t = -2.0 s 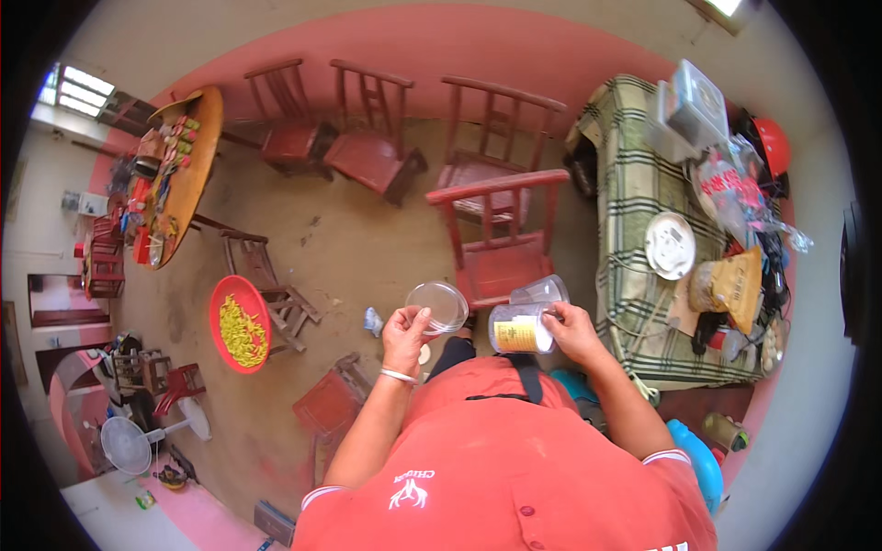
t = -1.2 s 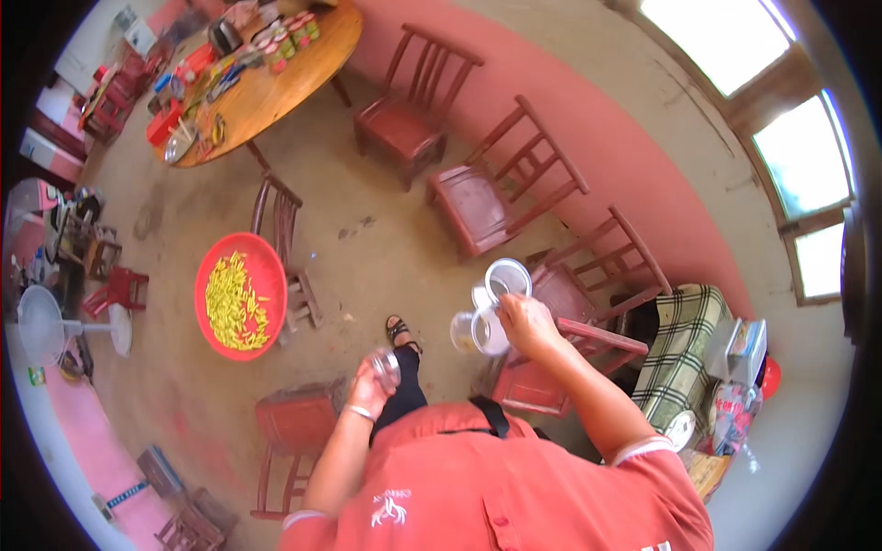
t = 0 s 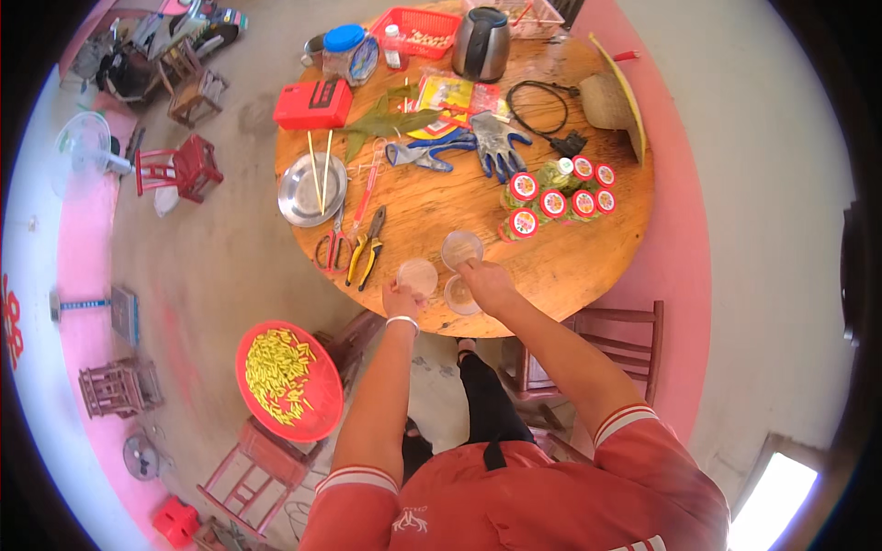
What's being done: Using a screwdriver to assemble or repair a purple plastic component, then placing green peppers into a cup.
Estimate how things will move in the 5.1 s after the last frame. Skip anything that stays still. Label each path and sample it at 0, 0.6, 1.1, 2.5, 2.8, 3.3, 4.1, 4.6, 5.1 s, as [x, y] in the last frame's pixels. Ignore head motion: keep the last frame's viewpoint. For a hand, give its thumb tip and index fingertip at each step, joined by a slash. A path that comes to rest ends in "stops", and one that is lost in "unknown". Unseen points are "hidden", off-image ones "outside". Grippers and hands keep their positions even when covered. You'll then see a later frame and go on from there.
clear plastic jar: [464, 293] [466, 313] [427, 354] [399, 517] [440, 530] [441, 537] outside [375, 540] [336, 539]
yellow and white paper label: hidden hidden hidden [407, 517] [451, 530] [452, 538] [406, 541] [380, 541] [343, 541]
left hand: [402, 278]/[400, 278] [465, 344]/[442, 305] [447, 370]/[405, 338] [397, 525]/[384, 507] [445, 537]/[427, 526] [446, 550]/[428, 537] outside [370, 549]/[362, 537] [334, 546]/[325, 534]
right hand: [473, 283]/[465, 272] [481, 305]/[467, 284] [476, 314]/[473, 322] [397, 378]/[403, 364] [360, 396]/[358, 378] [399, 454]/[397, 443] [463, 401]/[472, 391] [426, 383]/[426, 374] [383, 402]/[386, 395]

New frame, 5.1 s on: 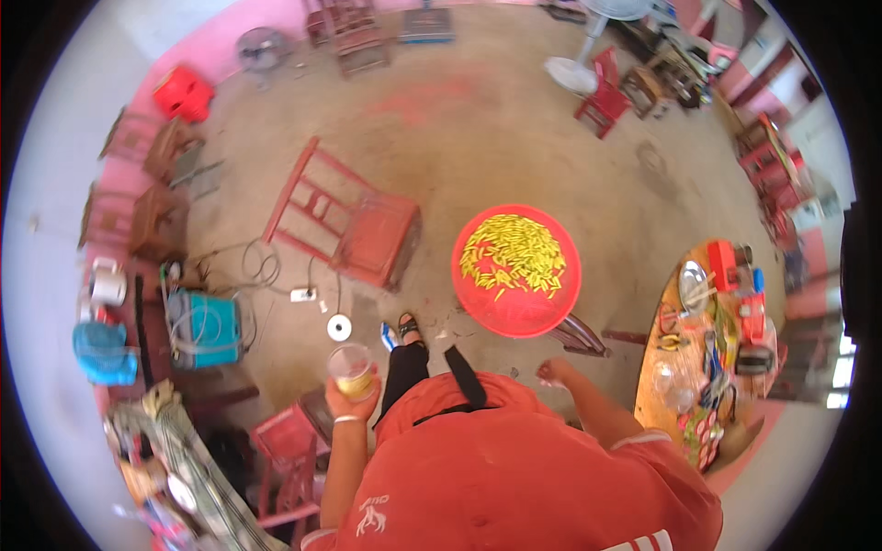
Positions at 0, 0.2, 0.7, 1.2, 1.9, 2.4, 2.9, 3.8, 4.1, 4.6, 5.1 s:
clear plastic jar: [353, 372] [337, 352] [342, 338] [314, 300] [400, 115] [501, 70] [584, 48] [724, 135] [764, 188] [780, 212] [784, 249]
yellow and white paper label: [356, 383] [337, 363] [340, 352] [315, 309] [394, 119] hidden hidden [721, 130] [748, 161] [779, 206] [786, 244]
left hand: [337, 370]/[353, 355] [322, 347]/[340, 334] [321, 343]/[333, 329] [305, 300]/[314, 293] [379, 90]/[396, 91] [510, 36]/[522, 42] [585, 39]/[595, 52] [729, 132]/[728, 141] [769, 186]/[766, 193] [785, 209]/[781, 216] [789, 250]/[785, 253]
right hand: [537, 376]/[539, 376] [513, 341]/[515, 339] [487, 298]/[497, 299] [457, 256]/[469, 260] [508, 213]/[507, 218] [528, 185]/[525, 189] [552, 177]/[546, 187] [689, 186]/[681, 189] [722, 204]/[715, 204] [758, 263]/[755, 260] [759, 302]/[755, 298]

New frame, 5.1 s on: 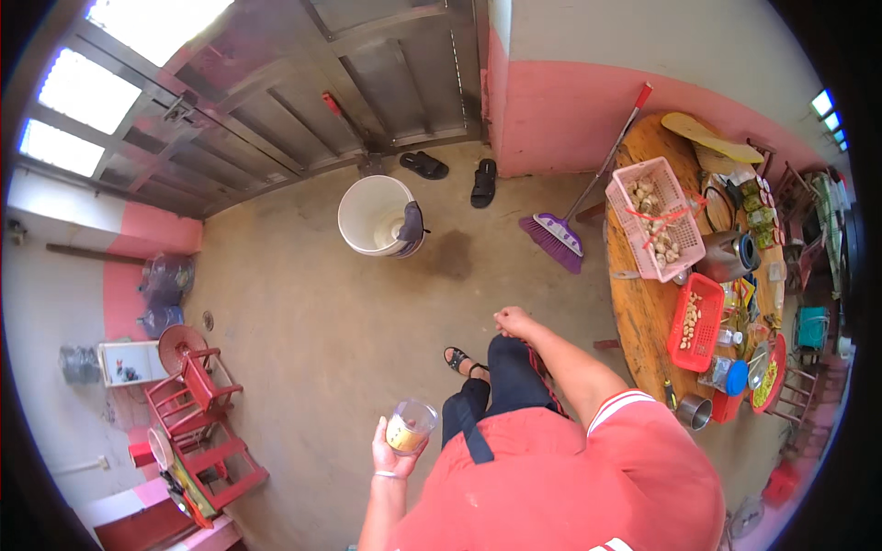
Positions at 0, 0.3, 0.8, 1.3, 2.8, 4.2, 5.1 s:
clear plastic jar: [411, 426] [383, 413] [406, 373] [320, 314] [247, 293] hidden hidden
gray and purple cloth: [411, 225] [411, 225] [411, 231] [358, 186] [236, 292] [356, 389] [589, 388]
yellow and white paper label: [402, 435] [373, 423] [394, 382] hidden [245, 297] hidden hidden
left hand: [379, 419]/[402, 413] [356, 409]/[377, 402] [376, 374]/[400, 365] [298, 320]/[315, 307] [225, 294]/[233, 282] [366, 332]/[398, 319] [560, 369]/[580, 370]
right hand: [493, 314]/[497, 324] [446, 264]/[449, 269] [436, 230]/[444, 230] [392, 186]/[389, 194] [229, 307]/[234, 296] [348, 398]/[355, 379] [543, 438]/[550, 437]

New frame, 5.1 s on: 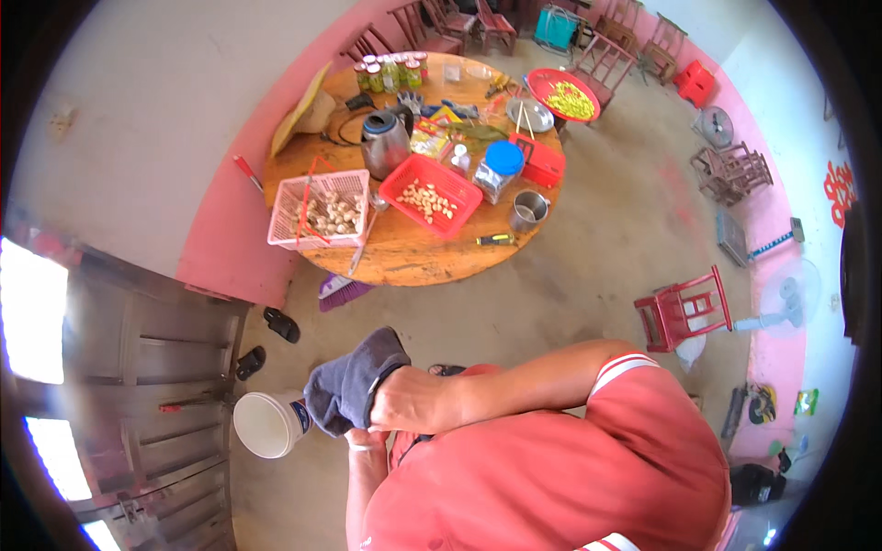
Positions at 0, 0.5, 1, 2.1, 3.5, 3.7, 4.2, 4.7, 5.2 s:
clear plastic jar: hidden hidden hidden [398, 367] [403, 361] [385, 369] [391, 395] stops
gray and purple cloth: [353, 382] [402, 395] [389, 368] [425, 335] [449, 361] [445, 367] [448, 393] [452, 391] [446, 378]
black and yellow screwdriver: [492, 240] [488, 243] [504, 249] [427, 330] [457, 357] [460, 356] [471, 367] [484, 361] [486, 332]
yellow and white paper label: hidden hidden hidden [414, 359] [417, 348] [406, 351] [410, 383] [407, 387] [401, 381]
left hand: [342, 392]/[363, 368] [398, 378]/[409, 365] [377, 337]/[376, 333] [359, 361]/[377, 365] [364, 351]/[379, 355] [358, 376]/[360, 360] [360, 389]/[361, 381] [362, 413]/[351, 382] [357, 389]/[380, 378]
right hand: [384, 432]/[392, 423] [484, 260]/[481, 253] [502, 262]/[491, 251] [444, 337]/[446, 311] [484, 364]/[481, 352] [489, 369]/[486, 362] [501, 367]/[488, 358] [511, 368]/[495, 361] [505, 336]/[494, 311]

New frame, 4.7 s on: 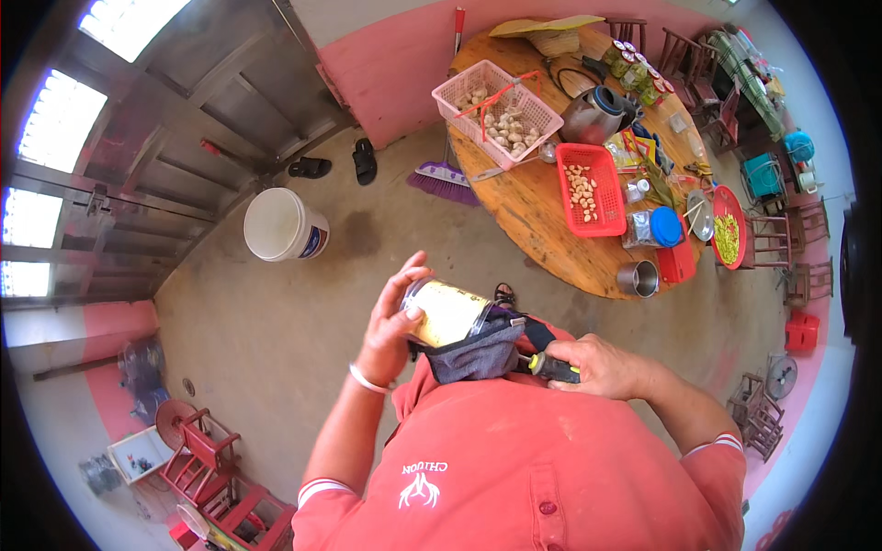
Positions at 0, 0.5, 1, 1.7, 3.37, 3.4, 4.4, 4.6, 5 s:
clear plastic jar: [448, 313] [443, 308] [469, 305] [415, 288] [466, 291] [466, 295] [482, 298] [432, 299] [363, 315]
gray and purple cloth: [475, 353] [477, 336] [503, 329] [488, 316] [548, 238] [548, 238] [559, 250] [517, 241] [437, 227]
black and yellow screwdriver: [544, 365] [571, 347] [563, 336] [546, 363] [577, 299] [580, 308] [553, 320] [537, 323] [477, 305]
yellow and white paper label: [445, 313] [442, 301] [484, 297] [442, 274] [526, 207] stops
left hand: [414, 307]/[425, 270] [420, 280]/[446, 289] [446, 286]/[466, 303] [388, 301]/[408, 255] [433, 268]/[475, 270] [435, 268]/[476, 271] [452, 255]/[494, 265] [397, 258]/[448, 254] [316, 280]/[390, 266]
right hand: [554, 391]/[548, 373] [579, 365]/[592, 339] [568, 355]/[584, 333] [550, 396]/[554, 389] [576, 312]/[583, 309] [580, 320]/[587, 317] [555, 332]/[555, 332] [546, 336]/[546, 333] [487, 318]/[486, 322]

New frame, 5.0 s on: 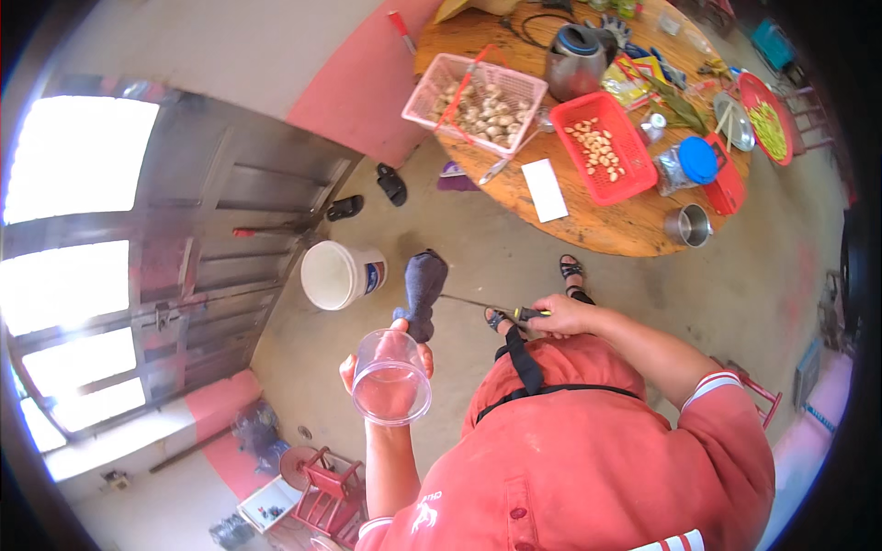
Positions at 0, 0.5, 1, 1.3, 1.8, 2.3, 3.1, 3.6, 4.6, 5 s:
clear plastic jar: [390, 377] [364, 359] [406, 310] [427, 311] [442, 302] [449, 314] [403, 305] [426, 313] [420, 310] [372, 295]
gray and purple cloth: [423, 289] [397, 229] [454, 279] [472, 284] [477, 283] [480, 304] [444, 294] [474, 312] [470, 303] [457, 302]
black and yellow screwdriver: [518, 314] [499, 300] [503, 341] [523, 330] [522, 336] [516, 346] [500, 347] [521, 350] [520, 351] [559, 359]
left hand: [344, 360]/[402, 328] [324, 369]/[356, 332] [360, 304]/[398, 283] [397, 284]/[431, 300] [406, 278]/[437, 298] [417, 289]/[442, 304] [362, 308]/[390, 282] [383, 293]/[412, 293] [384, 300]/[404, 282] [319, 303]/[356, 259]
right hand: [530, 326]/[533, 327] [508, 316]/[509, 312] [518, 354]/[525, 342] [531, 343]/[551, 326] [533, 352]/[555, 333] [528, 361]/[552, 340] [514, 355]/[530, 372] [529, 368]/[551, 354] [526, 366]/[547, 360] [560, 368]/[561, 381]

